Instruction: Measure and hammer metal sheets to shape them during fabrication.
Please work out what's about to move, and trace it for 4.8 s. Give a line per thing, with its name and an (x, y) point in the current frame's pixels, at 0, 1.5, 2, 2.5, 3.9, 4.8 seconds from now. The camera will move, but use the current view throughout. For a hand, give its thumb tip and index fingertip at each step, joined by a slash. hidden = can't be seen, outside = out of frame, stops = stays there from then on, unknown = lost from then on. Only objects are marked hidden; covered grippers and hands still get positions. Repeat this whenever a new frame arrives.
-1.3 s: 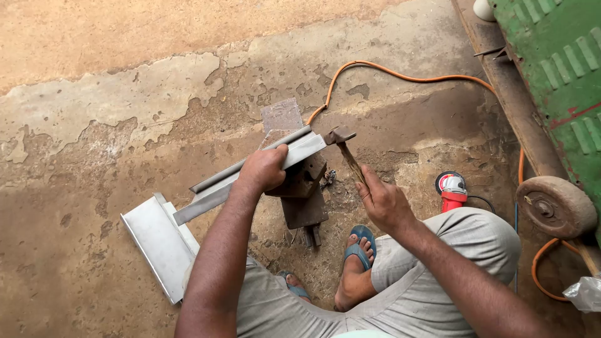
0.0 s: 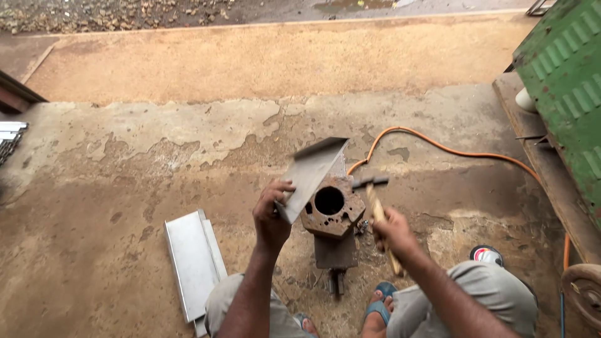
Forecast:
wooden-handled hammer: (379, 216) (365, 295) stops
bent metal sheet with flanges: (312, 176) hidden hidden (256, 175) (269, 210) (287, 154)
steel ruler: hidden (427, 284) (438, 256) (395, 115) (329, 164) (332, 103)
right hand: (372, 221)/(372, 218) (403, 265)/(407, 258) (412, 223)/(411, 222) (391, 124)/(388, 125) (312, 189)/(319, 173) (405, 106)/(400, 103)

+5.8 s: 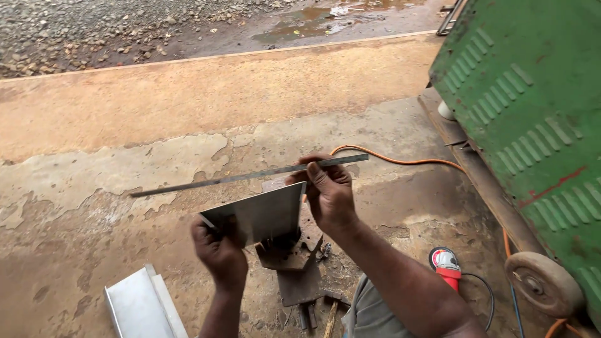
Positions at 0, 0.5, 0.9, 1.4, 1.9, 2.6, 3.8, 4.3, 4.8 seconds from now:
bent metal sheet with flanges: (261, 216) (198, 254) (230, 282) (252, 285) (263, 276) (258, 271) (282, 281) stops
steel ruler: (252, 176) (272, 173) (253, 207) (269, 213) (277, 216) (272, 227) (277, 242) (294, 223) (296, 247)
left hand: (230, 219)/(219, 219) (175, 264)/(156, 271) (215, 298)/(198, 295) (257, 298)/(244, 298) (263, 279)/(244, 260) (264, 277)/(237, 255) (256, 252)/(257, 246) (264, 258)/(255, 249) (260, 261)/(255, 249)
right hand: (315, 164)/(307, 158) (324, 162)/(317, 158) (296, 180)/(290, 178) (299, 182)/(296, 181) (306, 188)/(306, 188) (312, 201)/(311, 200) (297, 228)/(299, 225) (313, 203)/(309, 205) (280, 244)/(279, 242)

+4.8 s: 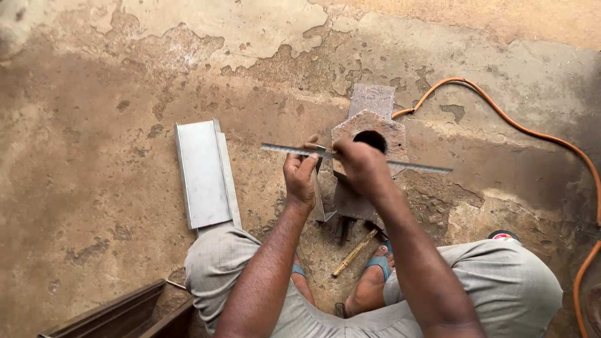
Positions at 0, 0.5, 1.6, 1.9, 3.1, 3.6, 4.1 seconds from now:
steel ruler: (355, 159) (346, 141) (361, 143) stops
left hand: (313, 156)/(312, 143) (295, 147)/(294, 148) (305, 153)/(306, 155) (305, 152)/(308, 153) stops

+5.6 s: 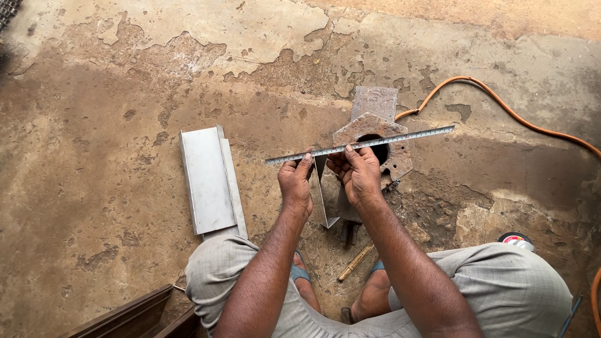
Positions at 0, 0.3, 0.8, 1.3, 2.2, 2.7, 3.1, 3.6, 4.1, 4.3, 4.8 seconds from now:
bent metal sheet with flanges: (323, 188) (321, 182) (313, 173) (310, 172) (317, 153) (320, 146) (322, 146) (322, 142) (323, 138) stops
steel ruler: (360, 145) (363, 152) (366, 186) (405, 162) (356, 150) (364, 154) (367, 154) stops
left hand: (307, 155)/(310, 152) (303, 162)/(304, 158) (313, 191)/(307, 180) (303, 164)/(302, 159) (315, 158)/(312, 151) (318, 164)/(314, 153) (313, 162)/(311, 158) (311, 158)/(312, 158) (312, 156)/(313, 156) (312, 154)/(315, 154) (311, 153)/(315, 151)
right hand: (350, 146)/(347, 150) (348, 153)/(348, 155) (356, 186)/(355, 186) (392, 161)/(389, 159) (348, 148)/(347, 149) (352, 153)/(351, 152) (353, 153)/(354, 152) (352, 153)/(354, 152) (356, 150)/(356, 149) stops

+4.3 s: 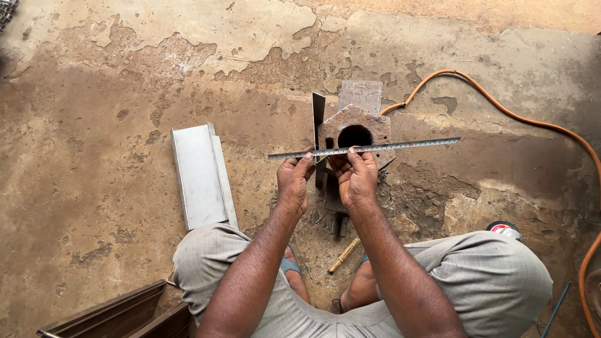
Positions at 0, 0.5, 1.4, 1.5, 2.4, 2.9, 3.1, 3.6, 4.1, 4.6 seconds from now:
steel ruler: (364, 148) (364, 149) (364, 149) (364, 149) (364, 149) (365, 149) (366, 149) (375, 146) (357, 128) (300, 135)
left hand: (309, 155)/(311, 155) (308, 154)/(311, 152) (308, 154)/(311, 152) (308, 154)/(312, 152) (307, 154)/(310, 154) (307, 154)/(311, 153) (308, 154)/(311, 153) (311, 156)/(311, 153) (317, 168)/(319, 148) (315, 167)/(319, 156)
right hand: (352, 149)/(351, 148) (352, 149)/(352, 149) (351, 149)/(351, 149) (351, 149)/(352, 149) (352, 149)/(352, 150) (352, 149)/(352, 150) (352, 150)/(352, 150) (362, 144)/(364, 142) (344, 162)/(352, 150) (312, 170)/(316, 160)

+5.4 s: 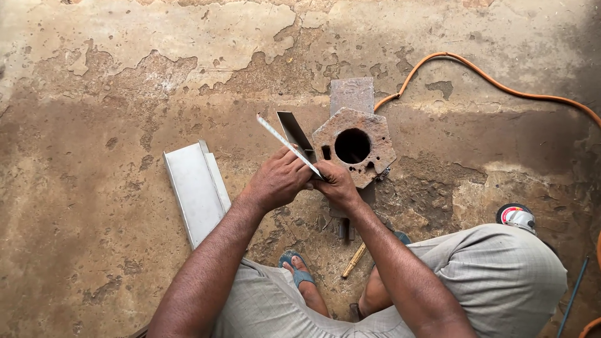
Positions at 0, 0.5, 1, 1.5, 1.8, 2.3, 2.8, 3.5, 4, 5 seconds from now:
bent metal sheet with flanges: (299, 141) (296, 141) (294, 140) (302, 143) (303, 157) stops
steel ruler: (290, 146) (289, 145) (287, 142) (289, 142) (293, 144) (336, 141) (387, 138) (345, 164) (349, 163) (350, 163)
left hand: (311, 184)/(307, 169) (313, 183)/(307, 168) (312, 181)/(307, 167) (312, 190)/(312, 170) (309, 191)/(300, 164) (314, 199)/(298, 165) (294, 184)/(292, 163) (290, 172)/(291, 174) (295, 176)/(294, 176) (296, 176)/(294, 177)
right hand: (305, 184)/(308, 176) (306, 180)/(305, 170) (305, 179)/(305, 167) (308, 183)/(307, 173) (308, 184)/(305, 178) (326, 171)/(321, 165) (379, 140)/(376, 137) (342, 160)/(345, 161) (337, 164)/(341, 162) (337, 163)/(339, 161)

